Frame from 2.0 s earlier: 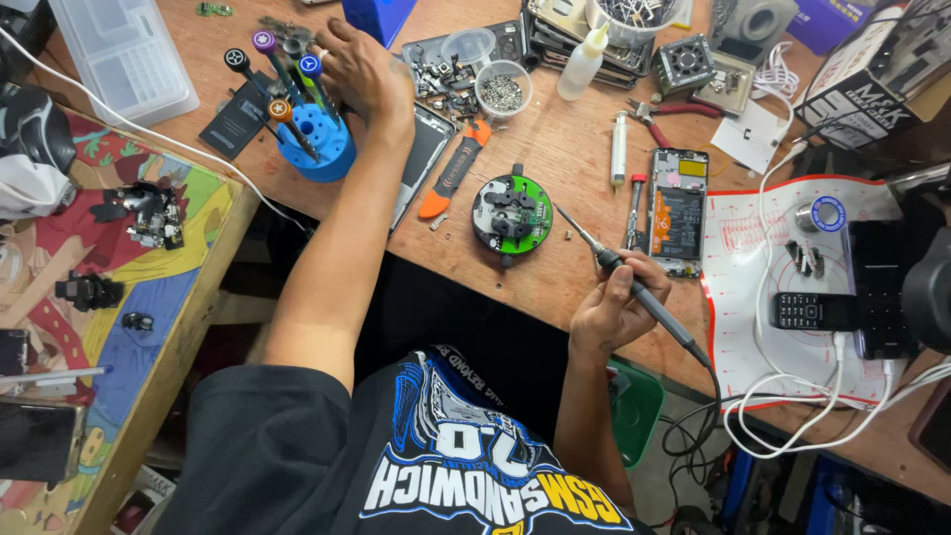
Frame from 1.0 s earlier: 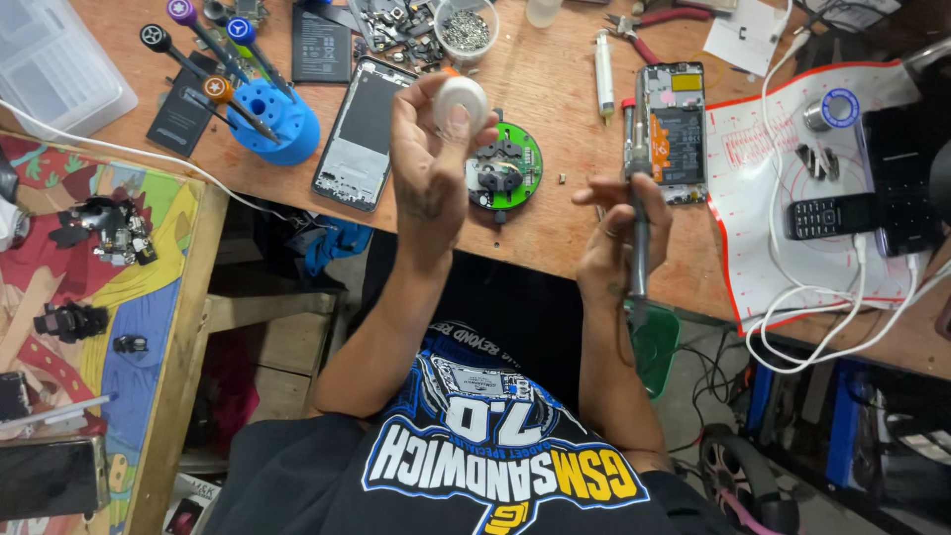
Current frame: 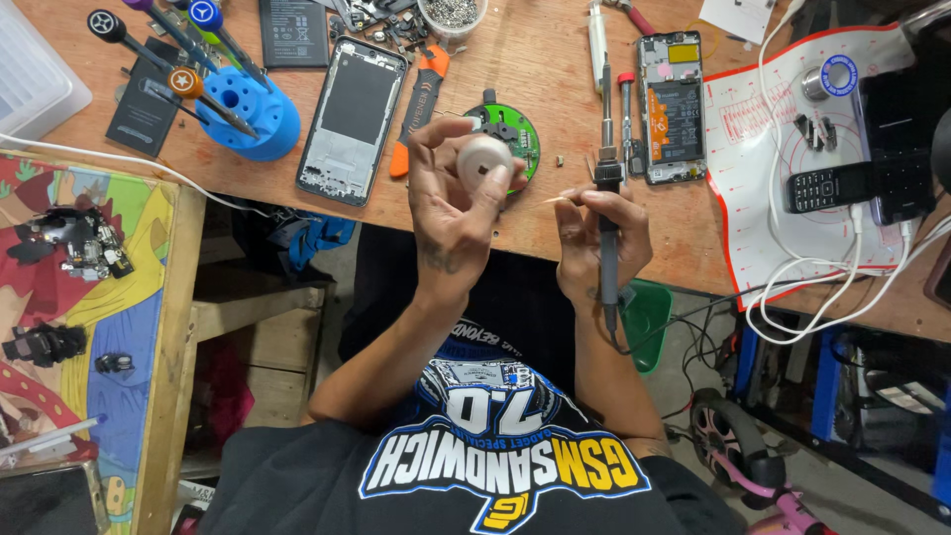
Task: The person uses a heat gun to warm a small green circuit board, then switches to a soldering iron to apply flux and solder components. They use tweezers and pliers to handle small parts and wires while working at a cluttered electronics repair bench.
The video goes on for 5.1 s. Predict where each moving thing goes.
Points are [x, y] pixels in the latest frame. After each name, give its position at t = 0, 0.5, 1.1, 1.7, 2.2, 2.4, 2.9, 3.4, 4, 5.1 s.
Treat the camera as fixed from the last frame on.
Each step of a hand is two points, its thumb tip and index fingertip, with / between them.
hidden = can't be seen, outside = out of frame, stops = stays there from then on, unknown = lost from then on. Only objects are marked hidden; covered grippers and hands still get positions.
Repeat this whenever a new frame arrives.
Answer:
white desoldering wick spool: [484, 163] [498, 202] [502, 213] [500, 213] [471, 183] [469, 182] [462, 171] [469, 169] [468, 173] [479, 173]
red-handled cutting pliers: [632, 13] [632, 13] [632, 13] [632, 13] [632, 13] [632, 13] [632, 13] outside outside [625, 187]
left hand: [504, 172]/[479, 133] [546, 210]/[535, 186] [548, 211]/[544, 196] [535, 201]/[531, 199] [503, 168]/[497, 160] [504, 164]/[494, 154] [494, 155]/[485, 141] [494, 158]/[489, 140] [495, 159]/[490, 146] [509, 158]/[505, 166]
right hand: [559, 204]/[592, 195] [573, 208]/[599, 196] [573, 211]/[592, 197] [592, 206]/[607, 182] unknown

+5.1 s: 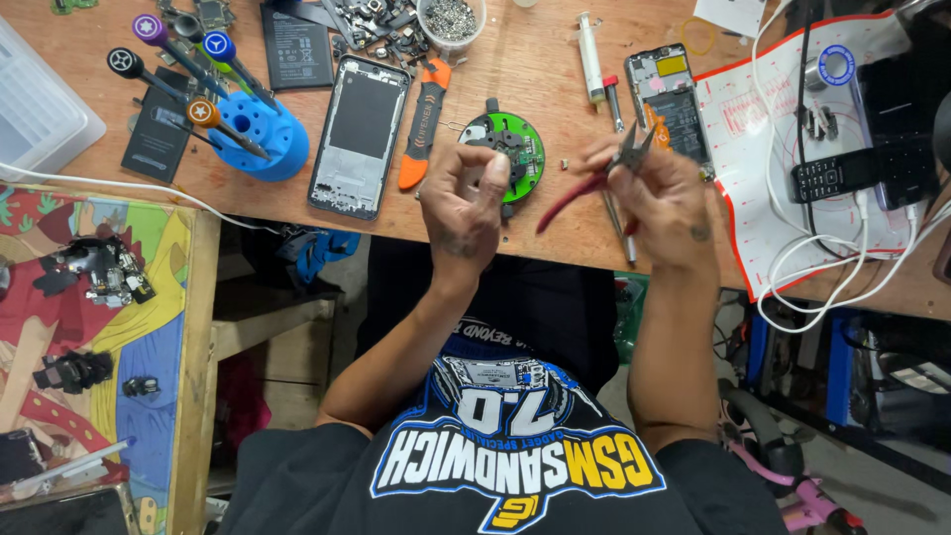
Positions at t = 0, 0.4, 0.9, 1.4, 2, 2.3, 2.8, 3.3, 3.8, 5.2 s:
white desoldering wick spool: [473, 175] [503, 192] [517, 191] [524, 191] [529, 187] [526, 187] [510, 167] [500, 161] [496, 157] [477, 150]
red-handled cutting pliers: [611, 180] [599, 208] [575, 196] [578, 195] [589, 196] [593, 191] [609, 122] [555, 94] [568, 83] [568, 83]
left hand: [501, 159]/[497, 167] [532, 163]/[531, 180] [552, 167]/[546, 179] [558, 168]/[554, 183] [567, 164]/[559, 179] [565, 163]/[558, 179] [542, 149]/[540, 157] [492, 158]/[512, 128] [495, 166]/[494, 131] [512, 133]/[508, 132]
right hand: [613, 168]/[593, 158] [594, 205]/[572, 188] [562, 205]/[567, 171] [562, 207]/[574, 192] [571, 199]/[585, 172] [576, 195]/[593, 166] [587, 131]/[606, 83] [553, 73]/[548, 56] [537, 165]/[520, 143] [556, 130]/[566, 108]

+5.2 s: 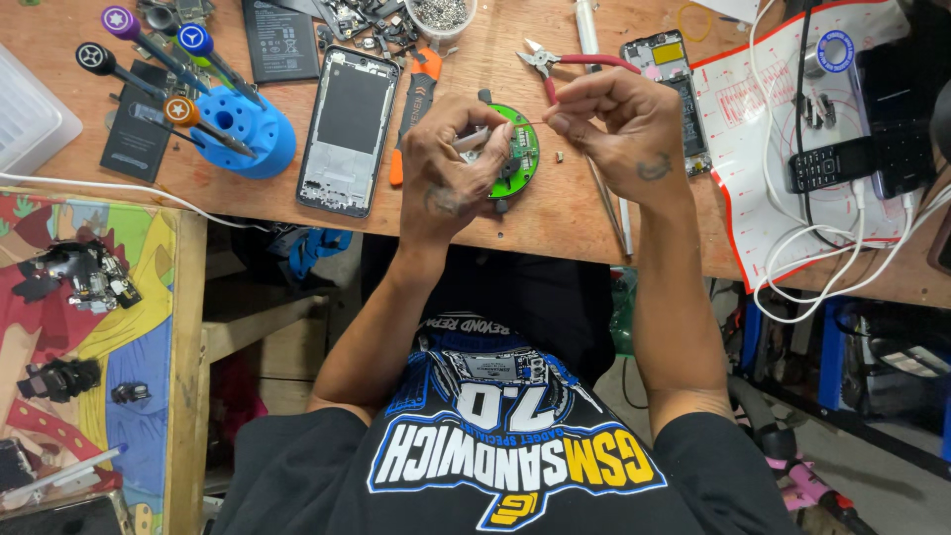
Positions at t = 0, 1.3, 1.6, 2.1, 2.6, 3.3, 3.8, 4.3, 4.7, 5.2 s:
grey soldering iron: hidden hidden [719, 179] [649, 212] [644, 209] [636, 208] stops
white desoldering wick spool: [471, 143] [464, 149] [481, 140] [490, 141] [498, 139] [503, 137] [504, 140] [509, 151] stops
left hand: [507, 125]/[503, 123] [497, 144]/[486, 150] [504, 146]/[496, 151] [505, 150]/[498, 144] [507, 152]/[502, 139] [507, 148]/[496, 146] [515, 153]/[502, 148] [517, 162]/[517, 150] [520, 175]/[521, 151] [509, 156]/[516, 146]

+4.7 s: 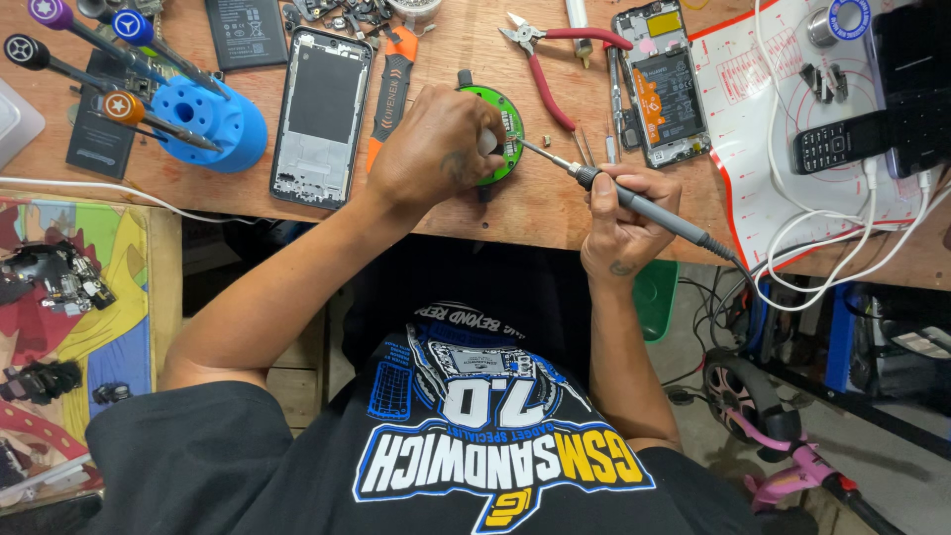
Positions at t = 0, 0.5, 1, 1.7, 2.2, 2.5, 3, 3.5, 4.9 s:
white desoldering wick spool: [486, 141] [484, 140] [486, 130] [491, 123] [489, 133] [489, 137] [488, 137] [488, 120] [492, 117]
left hand: [499, 165]/[500, 138] [486, 145]/[494, 134] [495, 131]/[487, 134] [503, 126]/[492, 115] [504, 147]/[497, 132] [497, 135]/[494, 132] [501, 137]/[497, 131] [499, 123]/[486, 109] [498, 127]/[482, 106]

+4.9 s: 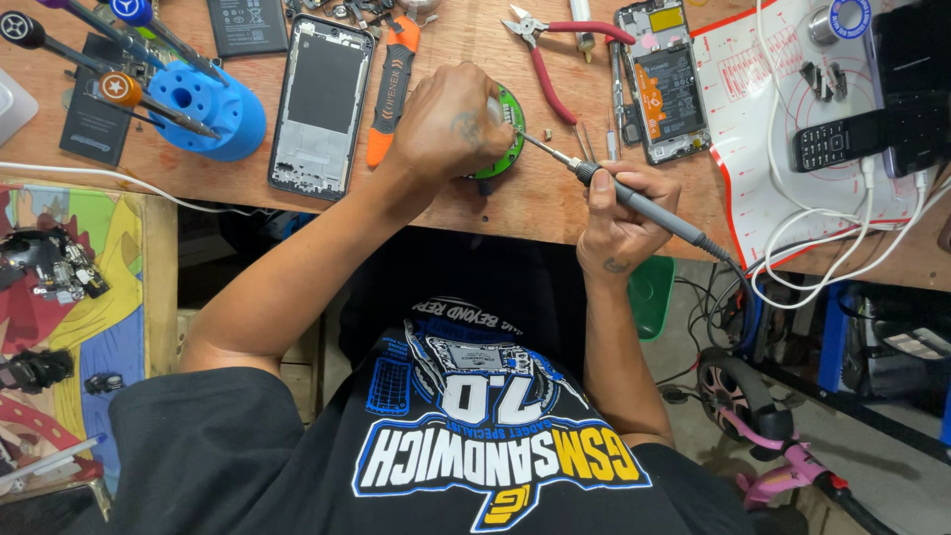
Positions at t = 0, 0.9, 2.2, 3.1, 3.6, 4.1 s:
white desoldering wick spool: [495, 111] [486, 118] [464, 150] [454, 162] stops
left hand: [501, 122]/[485, 100] [493, 124]/[482, 108] [493, 139]/[486, 151] [486, 156]/[478, 162] stops

